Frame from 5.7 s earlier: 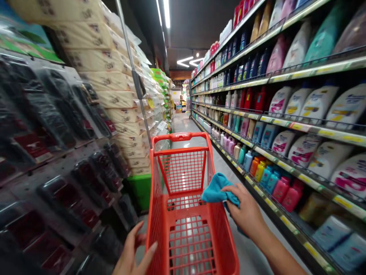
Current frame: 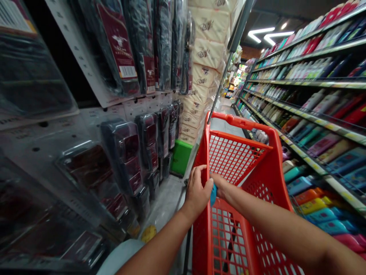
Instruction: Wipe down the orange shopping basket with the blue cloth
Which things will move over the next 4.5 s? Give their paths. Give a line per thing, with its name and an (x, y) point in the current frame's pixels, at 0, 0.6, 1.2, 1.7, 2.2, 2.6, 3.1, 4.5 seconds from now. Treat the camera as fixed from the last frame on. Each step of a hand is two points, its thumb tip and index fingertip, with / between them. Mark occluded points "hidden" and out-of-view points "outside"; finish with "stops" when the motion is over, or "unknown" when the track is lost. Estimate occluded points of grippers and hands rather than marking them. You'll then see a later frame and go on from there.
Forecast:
orange wheeled shopping basket: (237, 199) (237, 196) (237, 191) stops
blue cloth: hidden (192, 163) (203, 148) (202, 156) (194, 172) (204, 174) (199, 189) (200, 189)
left hand: (209, 179)/(206, 167) (190, 155)/(185, 153) (201, 153)/(201, 142) (200, 163)/(203, 154) (195, 176)/(194, 169) (201, 187)/(202, 175) (199, 198)/(200, 187) (203, 183)/(202, 173)

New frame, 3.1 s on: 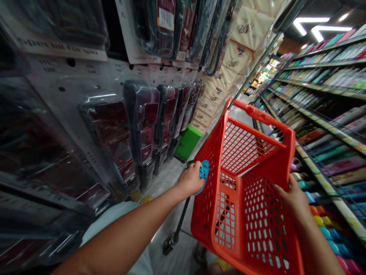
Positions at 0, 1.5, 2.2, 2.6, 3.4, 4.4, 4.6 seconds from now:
orange wheeled shopping basket: (241, 186) (240, 187) (239, 186) (238, 186) (295, 196) (269, 180) (272, 179)
blue cloth: (202, 175) (206, 174) (195, 240) (175, 216) (201, 208) (194, 166) (197, 163)
left hand: (201, 183)/(204, 173) (210, 169)/(211, 160) (197, 238)/(186, 219) (176, 218)/(162, 206) (203, 209)/(194, 199) (195, 169)/(186, 163) (198, 165)/(192, 158)

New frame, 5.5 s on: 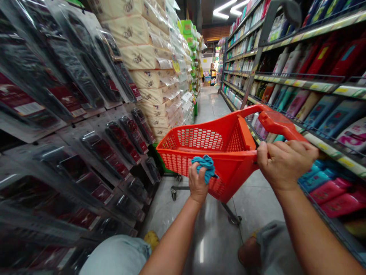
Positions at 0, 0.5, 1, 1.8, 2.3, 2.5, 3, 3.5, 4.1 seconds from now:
orange wheeled shopping basket: (217, 153) (213, 152) (213, 148) (231, 155) (226, 163) (223, 159) (216, 157) (200, 154) (204, 166)
blue cloth: (205, 167) (195, 176) (211, 173) (191, 195) (179, 208) (185, 205) hidden hidden (172, 164)
left hand: (210, 174)/(209, 168) (198, 175)/(193, 172) (211, 180)/(206, 170) unknown
right hand: (263, 144)/(267, 158) (255, 144)/(258, 158) (240, 163)/(238, 162) (225, 202)/(215, 203) (285, 216)/(273, 199) (350, 174)/(323, 164) (308, 189)/(289, 191) (231, 193)/(223, 188) (231, 190)/(224, 202)

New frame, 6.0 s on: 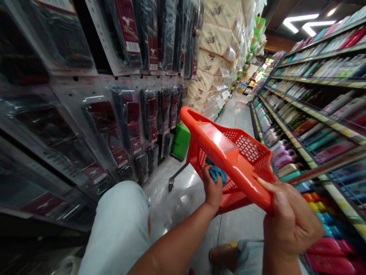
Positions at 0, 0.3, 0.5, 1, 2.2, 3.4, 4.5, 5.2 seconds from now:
orange wheeled shopping basket: (229, 162) (228, 155) (227, 151) (236, 155) (234, 153) (232, 156) (235, 158) (231, 156)
blue cloth: hidden hidden hidden (236, 225) (234, 174) (227, 186) (257, 184) (273, 200)
right hand: (276, 195)/(259, 181) (259, 185)/(245, 175) (244, 197)/(250, 176) (237, 230)/(243, 215) (230, 178)/(239, 169) (230, 186)/(237, 182) (254, 190)/(264, 185) (280, 204)/(283, 202)

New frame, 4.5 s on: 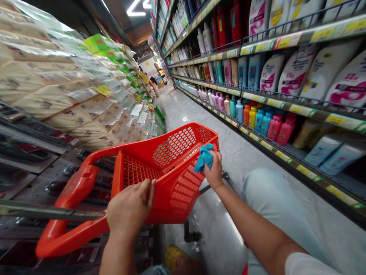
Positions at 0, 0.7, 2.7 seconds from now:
orange wheeled shopping basket: (157, 176) (155, 178) (169, 179)
blue cloth: (204, 157) (224, 151) (240, 177)
left hand: (152, 183)/(146, 194) (147, 188)/(143, 194) (224, 244)/(214, 252)
right hand: (207, 164)/(208, 153) (228, 150)/(230, 145) (237, 171)/(237, 168)

